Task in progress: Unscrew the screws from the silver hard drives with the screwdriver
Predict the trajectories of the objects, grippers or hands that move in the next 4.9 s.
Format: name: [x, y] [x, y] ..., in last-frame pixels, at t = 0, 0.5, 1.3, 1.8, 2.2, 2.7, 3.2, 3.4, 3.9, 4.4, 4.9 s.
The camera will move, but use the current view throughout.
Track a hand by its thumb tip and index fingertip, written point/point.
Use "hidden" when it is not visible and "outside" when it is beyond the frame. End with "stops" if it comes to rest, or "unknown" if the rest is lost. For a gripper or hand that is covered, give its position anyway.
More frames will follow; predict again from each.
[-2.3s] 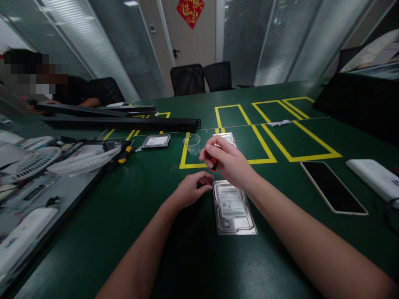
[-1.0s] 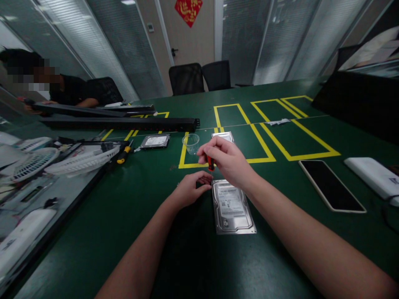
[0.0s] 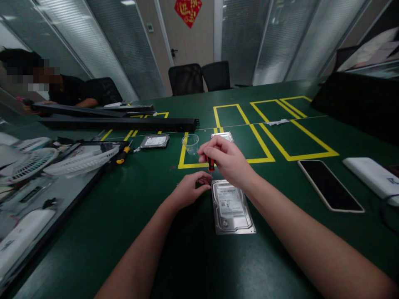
right hand: [203, 148]/[208, 152] [204, 147]/[207, 153] [206, 144]/[205, 156] [208, 144]/[207, 154] [200, 150]/[208, 152] [202, 151]/[211, 152] [200, 152]/[211, 152] [211, 143]/[205, 155] [208, 145]/[204, 156] [206, 147]/[205, 158] [204, 145]/[209, 153]

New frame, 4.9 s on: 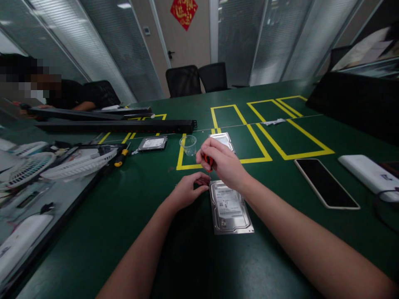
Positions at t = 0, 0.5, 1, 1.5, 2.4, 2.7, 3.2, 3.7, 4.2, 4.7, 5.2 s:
orange and black screwdriver: [210, 161] [213, 157] [245, 142] [257, 175] [261, 174] [263, 173] [265, 171] [265, 171] [266, 170] [267, 171] [270, 172]
left hand: [208, 188]/[211, 182] [209, 187]/[212, 181] [172, 182]/[171, 184] [177, 183]/[175, 188] [206, 178]/[207, 183] [230, 177]/[233, 184] [235, 176]/[236, 181] [236, 179]/[238, 182] [238, 178]/[236, 182] [238, 178]/[236, 182] [239, 173]/[237, 176]
right hand: [200, 146]/[206, 154] [204, 140]/[209, 150] [221, 135]/[230, 149] [249, 169]/[253, 180] [253, 167]/[256, 177] [255, 165]/[259, 176] [255, 164]/[260, 175] [256, 164]/[259, 174] [256, 164]/[261, 175] [255, 163]/[263, 176] [258, 165]/[264, 175]

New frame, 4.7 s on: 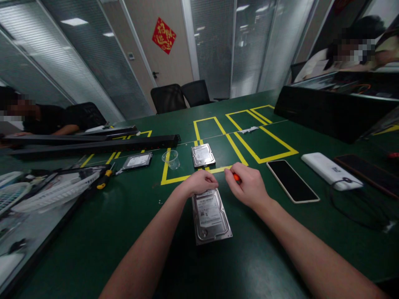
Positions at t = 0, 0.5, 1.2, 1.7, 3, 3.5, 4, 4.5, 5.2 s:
orange and black screwdriver: [236, 177] [238, 178] [221, 150] [219, 162] [218, 164] [211, 168] [212, 168] [211, 163] [213, 166]
left hand: [218, 186]/[217, 190] [218, 181]/[217, 185] [196, 201]/[194, 191] [198, 203]/[195, 195] stops
right hand: [226, 171]/[233, 182] [228, 173]/[234, 182] [224, 132]/[217, 142] [216, 149]/[215, 160] [215, 151]/[214, 162] [206, 157]/[210, 161] [208, 156]/[211, 161] [204, 164]/[211, 162] [216, 159]/[208, 163]

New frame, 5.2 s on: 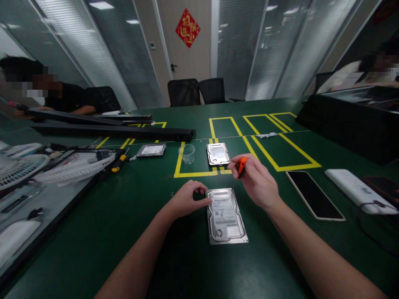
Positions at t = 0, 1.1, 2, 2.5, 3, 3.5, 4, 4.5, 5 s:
right hand: [246, 159]/[235, 162] [237, 166]/[242, 165] [237, 166]/[243, 164] [237, 167]/[241, 165] [235, 168]/[242, 165] [242, 164]/[242, 162] [238, 167]/[245, 165] [236, 170]/[241, 165] [239, 167]/[243, 164]

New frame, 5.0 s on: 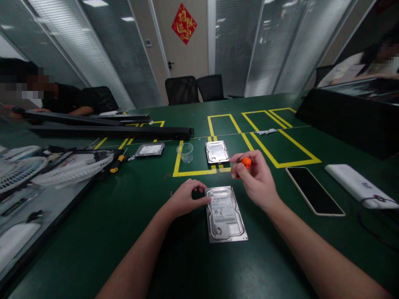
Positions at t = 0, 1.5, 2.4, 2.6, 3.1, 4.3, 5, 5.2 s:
right hand: [237, 165]/[241, 162] [239, 164]/[241, 161] [235, 166]/[243, 164] [246, 160]/[236, 157] [247, 160]/[236, 159] [235, 167]/[238, 165] stops

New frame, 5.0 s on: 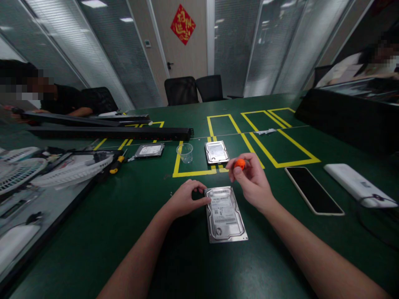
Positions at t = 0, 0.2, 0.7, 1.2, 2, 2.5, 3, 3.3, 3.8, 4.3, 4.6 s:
orange and black screwdriver: [239, 165] [240, 165] [256, 162] [254, 179] [253, 179] stops
left hand: [210, 200]/[207, 193] [210, 200]/[207, 193] [180, 177]/[180, 175] [173, 192]/[170, 193] [200, 206]/[203, 209] [204, 214]/[209, 216] [206, 215]/[211, 217] [208, 216]/[211, 216] [210, 216]/[211, 216] [210, 212]/[211, 215] [208, 211]/[210, 214]
right hand: [233, 168]/[237, 163] [234, 168]/[238, 164] [249, 166]/[253, 161] [246, 183]/[251, 173] [244, 183]/[247, 175] stops

